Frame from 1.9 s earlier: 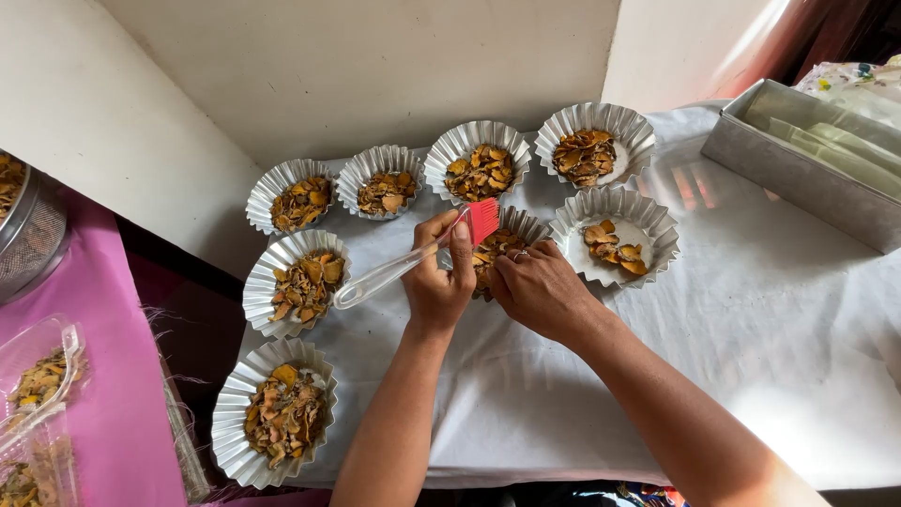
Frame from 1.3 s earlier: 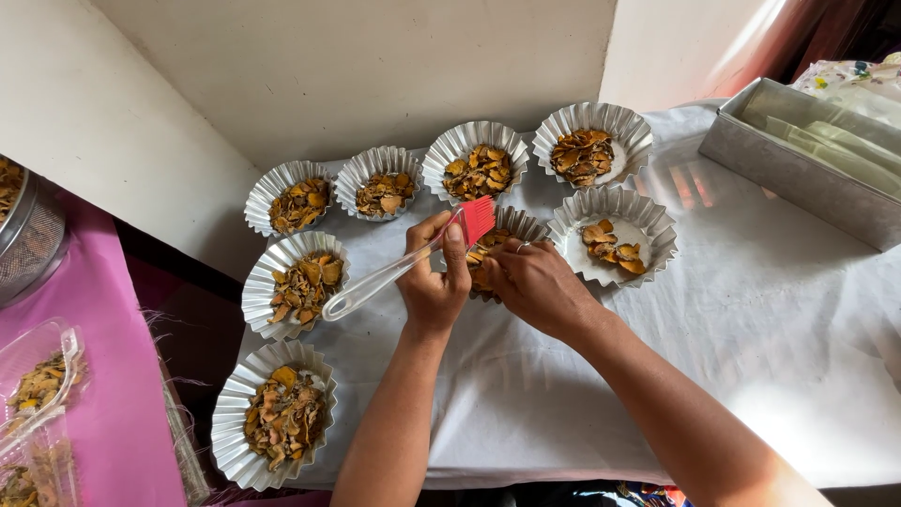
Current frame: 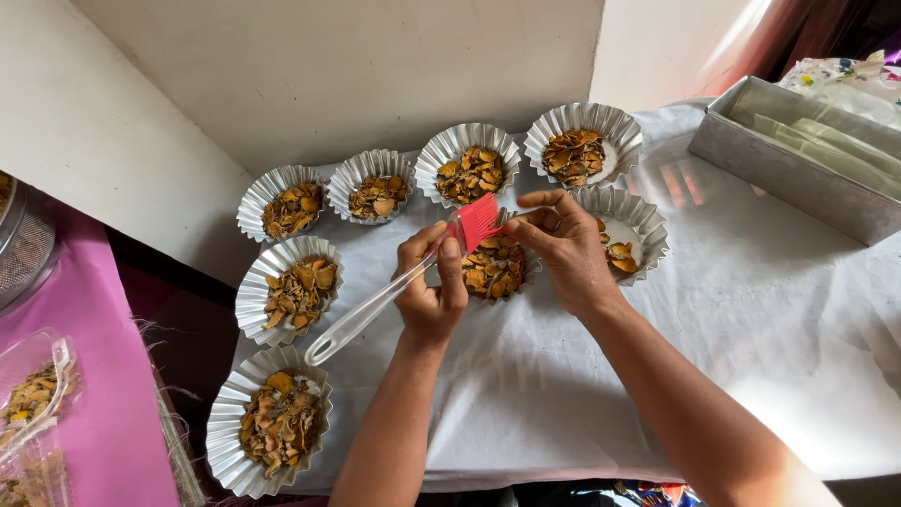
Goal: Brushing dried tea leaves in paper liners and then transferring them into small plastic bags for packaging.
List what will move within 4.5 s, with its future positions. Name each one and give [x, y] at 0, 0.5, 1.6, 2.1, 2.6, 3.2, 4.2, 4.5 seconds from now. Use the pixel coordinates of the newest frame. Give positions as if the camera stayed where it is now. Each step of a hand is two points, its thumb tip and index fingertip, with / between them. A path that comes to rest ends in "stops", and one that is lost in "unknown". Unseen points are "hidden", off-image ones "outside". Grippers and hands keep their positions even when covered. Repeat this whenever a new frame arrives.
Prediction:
red silicone brush with clear handle: [412, 273] [407, 276] [431, 240] [405, 250] [414, 249] [401, 258] [412, 264] [421, 265]
fluted metal tin: [608, 237] [608, 237] [618, 232] [639, 230] stops
fluted metal tin: [491, 255] [491, 255] [502, 252] [512, 253] [520, 255] stops
pinch of dried orange-brown leaves: hidden hidden hidden hidden hidden [522, 242] [556, 217] hidden
left hand: [449, 241]/[440, 225] [446, 245]/[438, 227] [465, 227]/[464, 217] [437, 227]/[437, 217] [453, 229]/[452, 220] [436, 233]/[436, 221] [452, 235]/[448, 220] [460, 242]/[454, 223]
right hand: [508, 223]/[518, 201] [514, 216]/[505, 205] [556, 250]/[568, 233] [523, 274]/[532, 263] [521, 272]/[532, 270] [532, 241]/[530, 247] [564, 221]/[570, 222] [608, 224]/[648, 245]

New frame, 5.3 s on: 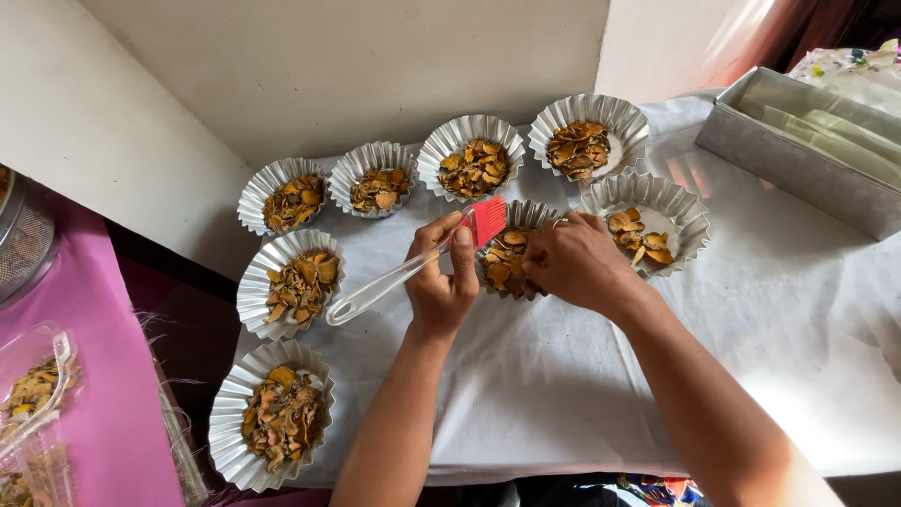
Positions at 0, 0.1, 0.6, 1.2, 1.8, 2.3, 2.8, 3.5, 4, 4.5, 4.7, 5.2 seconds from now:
red silicone brush with clear handle: [421, 259] [421, 260] [416, 265] [415, 273] [433, 260] [427, 257] [422, 261] [446, 272] [415, 267] [415, 267] [442, 264] [429, 258]
pinch of dried orange-brown leaves: hidden hidden [524, 219] [531, 199] [565, 186] [619, 213] hidden hidden hidden hidden hidden hidden
left hand: [461, 230]/[456, 214] [460, 230]/[456, 216] [457, 232]/[455, 217] [460, 247]/[461, 230] [480, 236]/[479, 221] [474, 235]/[471, 219] [465, 231]/[463, 216] [493, 244]/[489, 227] [456, 229]/[452, 214] [458, 234]/[455, 218] [483, 235]/[483, 221] [471, 232]/[472, 217]
right hand: [525, 266]/[535, 270] [526, 253]/[532, 257] [527, 221]/[532, 231] [538, 202]/[535, 208] [572, 188]/[573, 197] [595, 217]/[600, 211] [505, 279]/[506, 263] [522, 226]/[519, 208] [535, 214]/[529, 194] [533, 218]/[526, 200] [528, 226]/[525, 208] [533, 224]/[526, 211]

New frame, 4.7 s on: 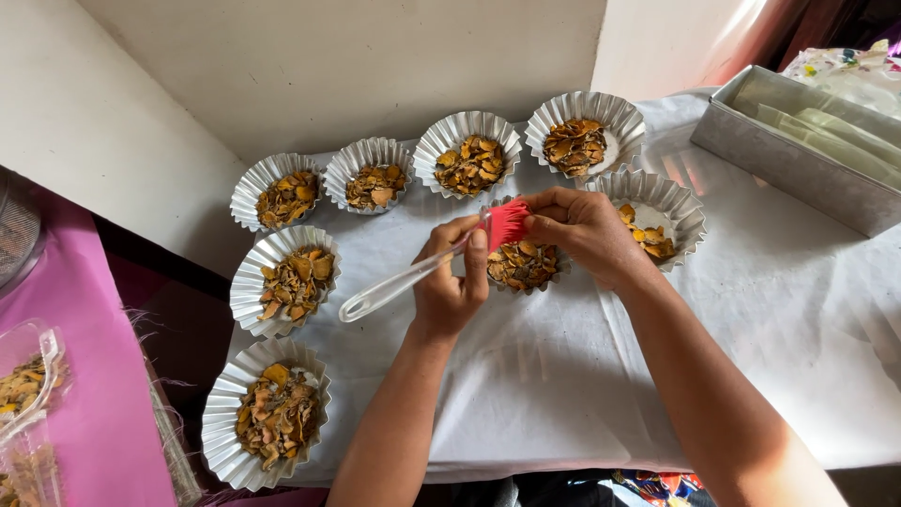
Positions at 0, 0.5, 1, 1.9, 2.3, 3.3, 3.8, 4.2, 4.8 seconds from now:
red silicone brush with clear handle: [435, 262] [422, 255] [429, 240] [425, 241] [426, 243] [420, 247] [398, 264] [406, 260] [424, 251]
left hand: [477, 233]/[477, 218] [464, 230]/[465, 214] [470, 220]/[467, 206] [464, 219]/[460, 202] [465, 221]/[461, 203] [461, 220]/[455, 203] [441, 231]/[439, 215] [460, 230]/[459, 217] [467, 229]/[468, 218]
right hand: [522, 223]/[519, 205] [527, 222]/[519, 209] [615, 219]/[605, 222] [525, 259]/[530, 255] [531, 266]/[524, 263] [527, 258]/[520, 252] [523, 212]/[521, 203] [526, 207]/[526, 197] [527, 207]/[527, 194]

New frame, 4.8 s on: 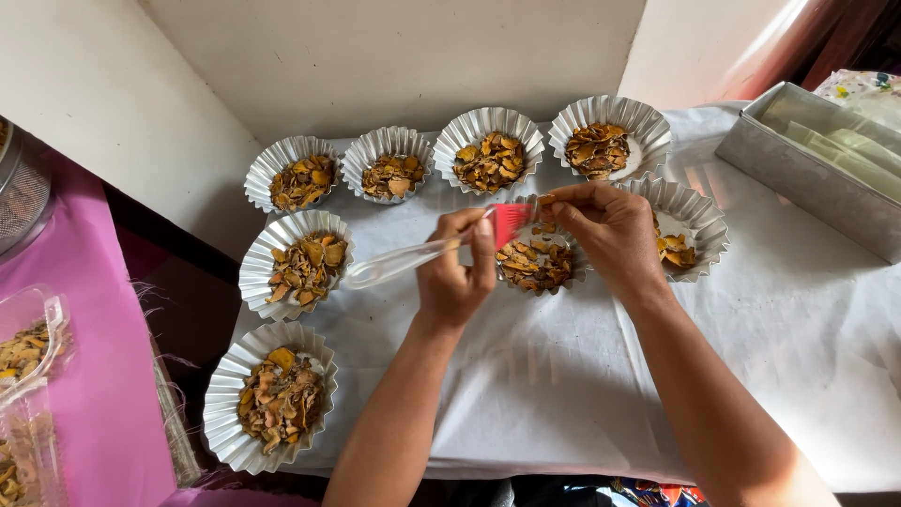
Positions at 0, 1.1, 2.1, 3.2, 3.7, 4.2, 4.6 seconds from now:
pinch of dried orange-brown leaves: [549, 211] [636, 220] hidden hidden hidden hidden hidden
pinch of dried orange-brown leaves: hidden hidden hidden hidden hidden [547, 216] [583, 219]
left hand: [486, 227]/[488, 216] [471, 221]/[467, 207] [490, 229]/[491, 221] [472, 219]/[468, 203] [471, 211]/[467, 199] [489, 222]/[490, 216] [478, 221]/[476, 209]
right hand: [549, 210]/[549, 197] [653, 218]/[648, 225] [530, 231]/[535, 225] [583, 227]/[588, 212] [520, 258]/[527, 253] [540, 219]/[544, 211] [581, 218]/[585, 204]

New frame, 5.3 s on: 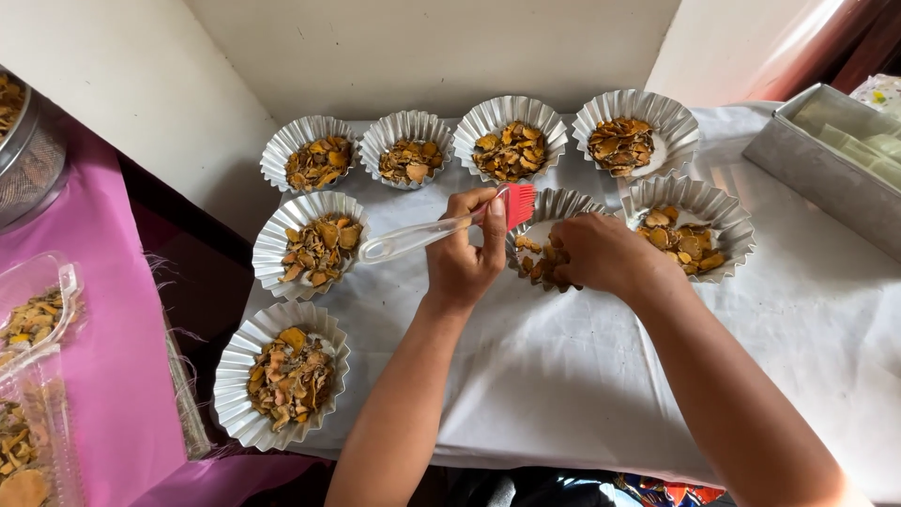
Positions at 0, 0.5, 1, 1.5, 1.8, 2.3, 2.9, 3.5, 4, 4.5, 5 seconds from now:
red silicone brush with clear handle: [449, 227] [445, 226] [470, 222] [451, 219] [446, 220] [447, 220] [462, 219] [443, 218] stops
pinch of dried orange-brown leaves: hidden [563, 229] [580, 197] hidden hidden hidden hidden hidden hidden hidden hidden
left hand: [500, 202]/[497, 193] [501, 208]/[504, 200] [518, 212]/[518, 208] [501, 208]/[502, 199] [498, 202]/[498, 198] [500, 204]/[501, 199] [506, 206]/[509, 203] [494, 207]/[494, 200] [495, 200]/[496, 197] stops
right hand: [560, 277]/[565, 259] [564, 234]/[564, 217] [590, 198]/[587, 188] [646, 215]/[658, 195] [561, 276]/[551, 247] [555, 245]/[551, 231] [574, 216]/[574, 202] [657, 219]/[654, 197] [572, 267]/[566, 249] [555, 256]/[562, 251] [579, 219]/[576, 204]

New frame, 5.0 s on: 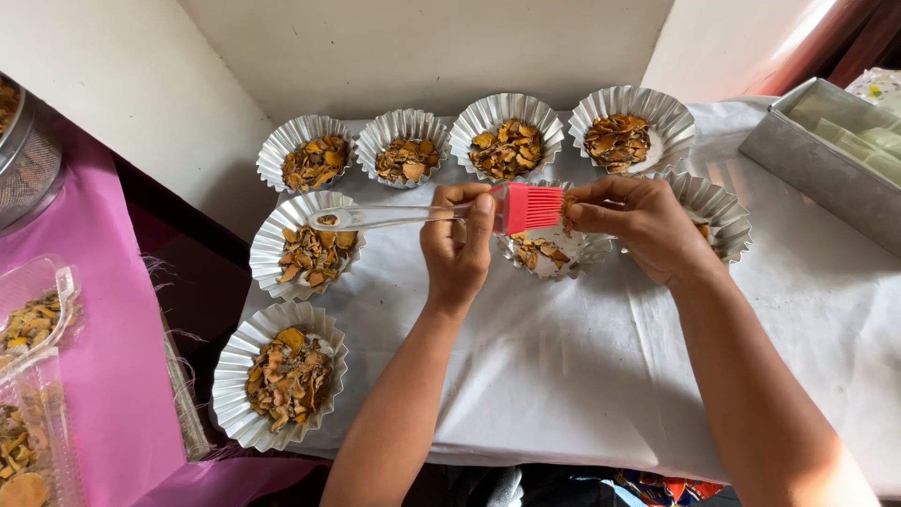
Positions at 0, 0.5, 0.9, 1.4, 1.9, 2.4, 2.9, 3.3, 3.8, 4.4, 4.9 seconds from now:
red silicone brush with clear handle: [436, 213] [455, 209] [435, 207] [415, 204] [417, 205] [419, 205] [416, 203] [416, 204] [420, 204] [433, 212] [428, 208]
pinch of dried orange-brown leaves: [567, 214] [579, 205] [672, 219] hidden hidden hidden hidden hidden hidden hidden hidden
pinch of dried orange-brown leaves: hidden hidden hidden hidden hidden hidden [535, 233] [521, 250] [523, 253] [568, 211] [635, 196]
left hand: [484, 196]/[490, 193] [504, 201]/[504, 198] [485, 198]/[486, 195] [464, 187]/[466, 184] [469, 186]/[469, 184] [469, 186]/[469, 184] [468, 184]/[470, 182] [465, 184]/[467, 182] [472, 186]/[474, 184] [483, 199]/[487, 196] [480, 197]/[480, 193]
right hand: [569, 215]/[567, 200] [591, 197]/[588, 183] [678, 219]/[679, 219] [534, 265]/[525, 226] [525, 255]/[511, 241] [550, 266]/[529, 235] [539, 247]/[524, 209] [531, 249]/[529, 240] [537, 243]/[543, 246] [578, 203]/[574, 193] [640, 201]/[635, 183]

